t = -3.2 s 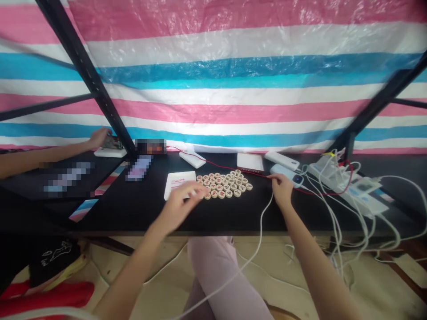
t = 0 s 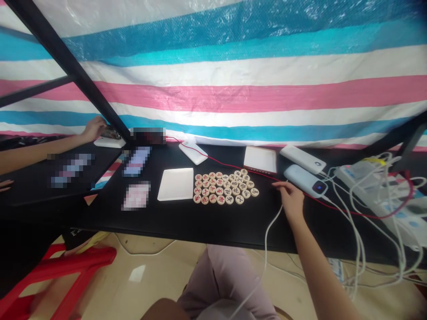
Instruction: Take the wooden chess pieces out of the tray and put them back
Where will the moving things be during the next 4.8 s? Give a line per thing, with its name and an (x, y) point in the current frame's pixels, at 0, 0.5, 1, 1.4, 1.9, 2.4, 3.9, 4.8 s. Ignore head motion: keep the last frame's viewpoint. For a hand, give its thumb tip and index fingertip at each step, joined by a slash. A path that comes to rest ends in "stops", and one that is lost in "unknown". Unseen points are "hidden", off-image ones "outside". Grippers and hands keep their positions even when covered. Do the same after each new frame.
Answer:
folded paper chessboard with red lines: (136, 196) (136, 196) (136, 196) (132, 198) (167, 182) (176, 182) (178, 188) (178, 188)
right hand: (281, 188)/(274, 184) (277, 189)/(272, 186) (275, 189)/(270, 187) (274, 190)/(269, 187) (270, 180)/(266, 175) (179, 174)/(175, 174) (181, 181)/(180, 179) (181, 181)/(180, 179)

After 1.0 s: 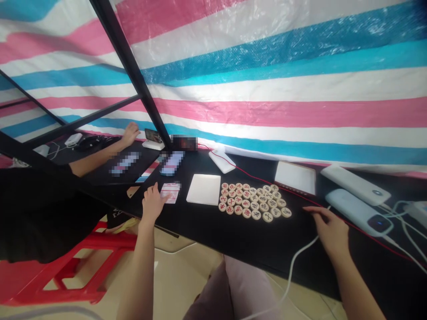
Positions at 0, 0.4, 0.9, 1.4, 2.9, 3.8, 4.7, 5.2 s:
folded paper chessboard with red lines: (170, 192) (167, 194) (199, 184) (206, 186) (205, 192) stops
left hand: (166, 192)/(156, 184) (167, 194)/(163, 194) (205, 187)/(203, 179) (208, 186)/(203, 174) (191, 184)/(192, 184) stops
right hand: (314, 213)/(306, 209) (313, 214)/(306, 209) (309, 201)/(304, 195) (210, 179)/(206, 178) (209, 186)/(208, 184) (209, 186)/(208, 184) (208, 189)/(206, 185) (207, 189)/(206, 183)

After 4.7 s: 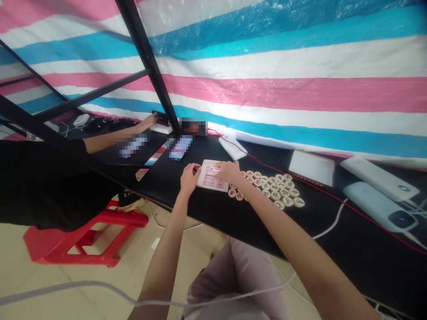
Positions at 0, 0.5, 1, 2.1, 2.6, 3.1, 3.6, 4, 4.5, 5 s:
round wooden chess piece: (232, 193) (232, 193) (232, 193) (232, 193) (232, 193) (225, 186) (205, 165) stops
right hand: (217, 174)/(215, 170) (216, 175)/(215, 169) (215, 175)/(215, 169) (218, 170)/(214, 167) (232, 194)/(232, 194) (223, 187)/(222, 186) (208, 168)/(204, 170) (230, 170)/(226, 170) (242, 209)/(236, 207) (235, 194)/(234, 192)

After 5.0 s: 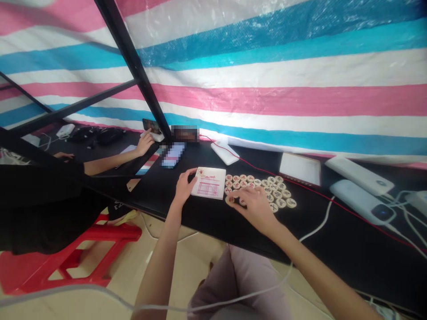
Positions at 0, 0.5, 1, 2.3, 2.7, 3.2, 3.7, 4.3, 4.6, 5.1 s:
round wooden chess piece: (230, 200) (208, 173) stops
round wooden chess piece: (228, 191) (228, 191) (228, 191) (215, 174) stops
right hand: (229, 200)/(228, 198) (208, 174)/(209, 177) (226, 178)/(223, 178) (216, 174)/(216, 177) (215, 175)/(214, 175) (211, 179)/(208, 175) (212, 179)/(208, 174) (214, 177)/(214, 177) (205, 177)/(203, 174) (214, 176)/(211, 174)

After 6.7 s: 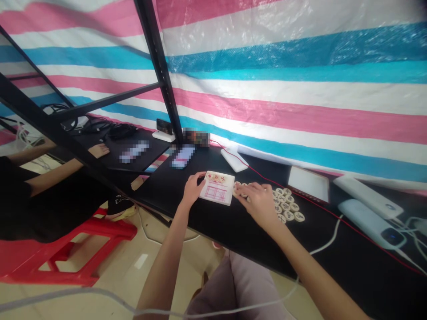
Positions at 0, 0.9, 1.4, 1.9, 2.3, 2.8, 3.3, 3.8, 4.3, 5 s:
round wooden chess piece: (237, 192) (231, 180) stops
round wooden chess piece: (250, 210) (250, 210) (250, 209) (237, 216) (210, 183) stops
round wooden chess piece: hidden hidden hidden (251, 200) (251, 200) (251, 200) (243, 200) (235, 201) (216, 183) (215, 182)
right hand: (237, 193)/(236, 194) (231, 180)/(231, 184) (251, 209)/(246, 203) (237, 215)/(236, 216) (208, 186)/(211, 189) (211, 185)/(207, 184) (243, 199)/(239, 191) (237, 202)/(239, 204) (215, 184)/(217, 186) (215, 184)/(215, 179)

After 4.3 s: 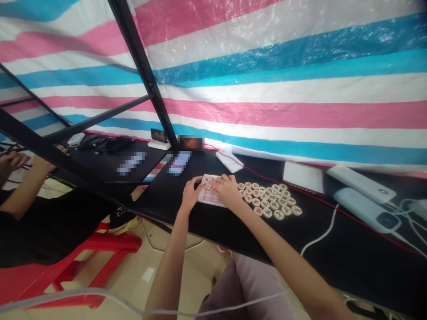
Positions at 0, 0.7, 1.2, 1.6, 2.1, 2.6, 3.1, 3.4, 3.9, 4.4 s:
round wooden chess piece: (256, 203) (256, 203) (256, 203) (256, 203) (256, 203) (256, 203) (256, 203) (250, 202) (237, 201) (226, 189)
right hand: (212, 187)/(214, 189) (212, 187)/(211, 182) (212, 187)/(210, 183) (212, 187)/(212, 188) (213, 186)/(213, 188) (215, 185)/(214, 183) (218, 183)/(215, 181) (242, 193)/(240, 188) (241, 202)/(240, 203) (224, 189)/(225, 191)

